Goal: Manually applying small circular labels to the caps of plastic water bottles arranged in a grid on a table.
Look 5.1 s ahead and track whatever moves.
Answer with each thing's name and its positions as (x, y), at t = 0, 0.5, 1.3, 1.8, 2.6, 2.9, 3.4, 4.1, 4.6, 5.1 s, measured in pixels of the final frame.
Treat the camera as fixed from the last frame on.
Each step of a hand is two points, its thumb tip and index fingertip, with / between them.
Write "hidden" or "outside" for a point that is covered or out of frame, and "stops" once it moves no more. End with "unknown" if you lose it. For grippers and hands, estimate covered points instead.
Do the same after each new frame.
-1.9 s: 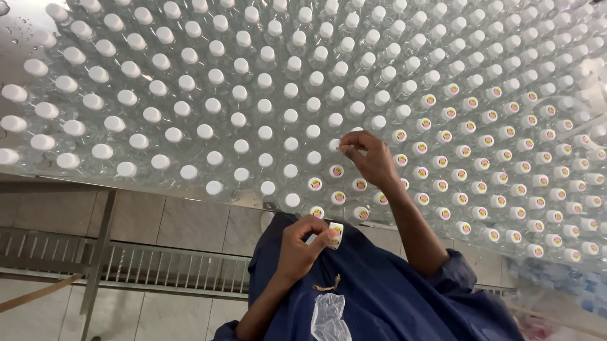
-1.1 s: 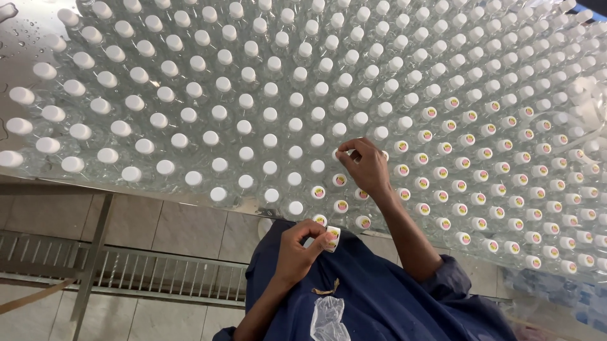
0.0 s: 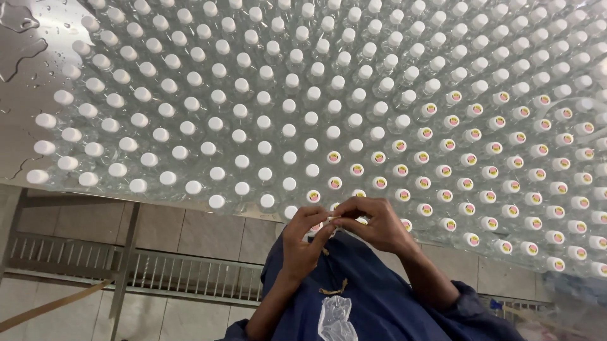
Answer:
strip of round labels: (324, 226) (369, 226) (369, 225) (350, 231) (347, 226) (342, 222) (347, 208) (348, 205) (348, 201) (351, 208)
left hand: (333, 222)/(331, 212) (370, 225)/(367, 224) (370, 220)/(363, 222) (355, 226)/(347, 232) (351, 222)/(346, 229) (344, 215)/(339, 223) (356, 207)/(347, 190) (354, 195)/(347, 197) (350, 194)/(345, 199) (351, 203)/(347, 210)
right hand: (335, 223)/(333, 213) (378, 212)/(376, 212) (370, 214)/(370, 213) (362, 144)/(361, 142) (356, 143)/(359, 123) (366, 136)/(362, 131) (356, 202)/(355, 192) (358, 197)/(354, 191) (358, 188)/(357, 186) (388, 129)/(389, 131)

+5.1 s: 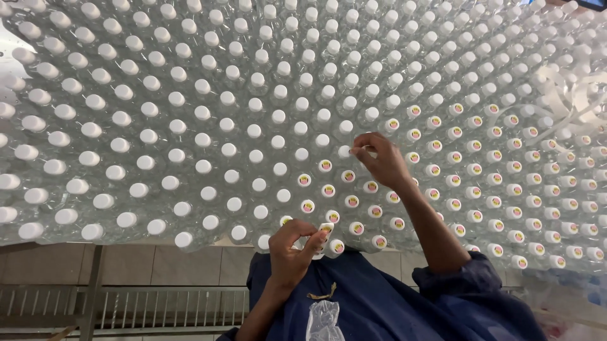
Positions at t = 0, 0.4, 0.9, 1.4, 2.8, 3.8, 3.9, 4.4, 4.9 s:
left hand: (323, 232)/(320, 239) (320, 231)/(318, 237) (321, 233)/(319, 239) (321, 240)/(319, 246) (335, 234)/(327, 241) (334, 227)/(323, 237) (333, 228)/(324, 237) (331, 231)/(322, 239) (337, 233)/(323, 236)
right hand: (353, 149)/(354, 150) (346, 149)/(349, 151) (341, 151)/(348, 148) (346, 138)/(350, 127) (364, 163)/(360, 162) (365, 137)/(371, 135) (363, 136)/(370, 135) (379, 124)/(377, 119) (335, 233)/(332, 217)

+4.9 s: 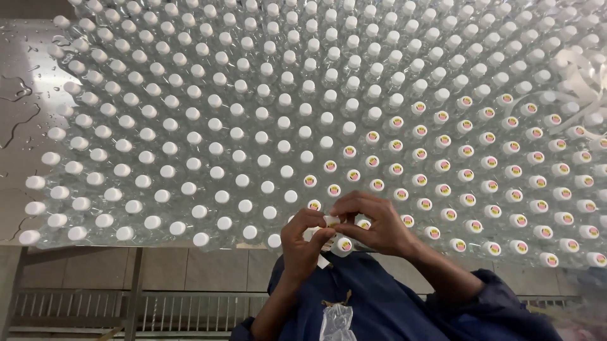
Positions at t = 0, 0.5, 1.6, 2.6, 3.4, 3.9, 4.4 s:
strip of round labels: (329, 230) (337, 227) (337, 231) (335, 233) (330, 226) (322, 234) (349, 273)
left hand: (335, 227)/(324, 231) (339, 225)/(338, 222) (336, 228)/(329, 236) (333, 231)/(329, 239) (332, 227)/(327, 210) (320, 220)/(321, 216) (351, 273)/(352, 273)
right hand: (333, 227)/(329, 211) (342, 225)/(338, 216) (351, 126)/(353, 126) (354, 116)/(352, 109) (332, 222)/(329, 217) (326, 223)/(326, 219) (313, 158)/(311, 158)

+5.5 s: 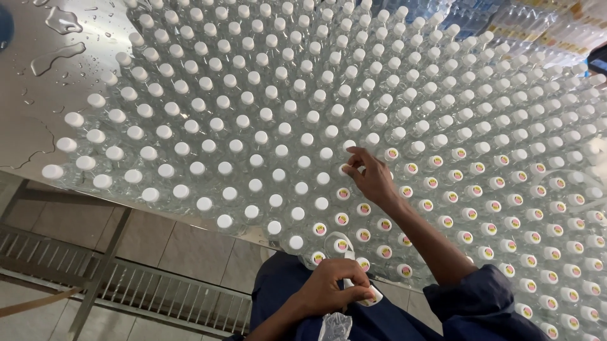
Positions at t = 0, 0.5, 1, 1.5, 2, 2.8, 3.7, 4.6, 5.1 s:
strip of round labels: (370, 295) (361, 275) (347, 240) (340, 243) (349, 284) (351, 283) (344, 243) (362, 248) (362, 249)
round yellow and pink label: hidden hidden hidden (347, 221) (323, 178) stops
left hand: (374, 293)/(367, 295) (360, 268)/(354, 273) (351, 239)/(340, 222) (351, 240)/(342, 245) (353, 280)/(341, 285) (354, 279)/(344, 283) (339, 236)/(340, 232) (365, 245)/(355, 253) (365, 243)/(356, 252)
right hand: (345, 169)/(348, 153) (354, 164)/(347, 160) (349, 236)/(348, 222) (350, 225)/(350, 221) (325, 178)/(328, 179) (319, 169)/(322, 171) (347, 235)/(347, 228) (418, 146)/(418, 147) (417, 145)/(429, 129)

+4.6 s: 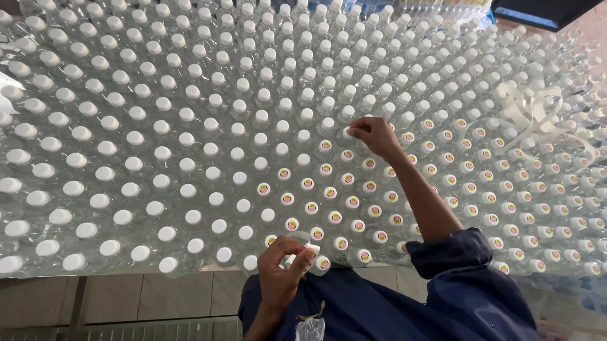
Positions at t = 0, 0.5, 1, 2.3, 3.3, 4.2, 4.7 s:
strip of round labels: (309, 252) (310, 253) (314, 250) (316, 252) (304, 254) (296, 256) (301, 262)
left hand: (310, 248)/(305, 259) (311, 246)/(305, 257) (315, 236)/(310, 247) (320, 251)/(309, 263) (306, 250)/(298, 265) (293, 242)/(291, 241) (302, 260)/(294, 271)
right hand: (349, 131)/(350, 132) (348, 131)/(356, 112) (334, 182)/(330, 176) (315, 141)/(315, 140) (302, 132)/(308, 116) (296, 242)/(293, 231) (283, 165)/(284, 163)

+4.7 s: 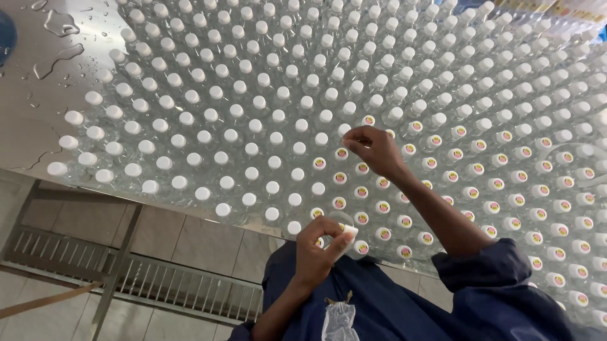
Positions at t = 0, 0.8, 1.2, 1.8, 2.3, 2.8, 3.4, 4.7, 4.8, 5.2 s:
strip of round labels: (347, 235) (334, 231) (336, 233) (328, 228) (338, 226) (348, 233) (346, 230) (336, 215) (338, 213) (337, 220)
round yellow and pink label: (345, 141) (321, 138) stops
round yellow and pink label: hidden hidden hidden hidden hidden hidden hidden (336, 203) (342, 184) (346, 129)
left hand: (349, 232)/(339, 242) (336, 227)/(327, 238) (338, 229)/(329, 239) (328, 214)/(317, 229) (337, 211)/(336, 212) (350, 228)/(342, 235) (348, 225)/(340, 234) (338, 208)/(334, 214) (340, 209)/(334, 216) (339, 217)/(334, 224)
right hand: (346, 142)/(346, 141) (323, 138)/(325, 139) (322, 132)/(324, 124) (330, 222)/(328, 210) (341, 213)/(337, 204) (368, 143)/(369, 140) (364, 142)/(367, 142) (339, 202)/(335, 195) (340, 185)/(338, 178) (347, 129)/(347, 128)

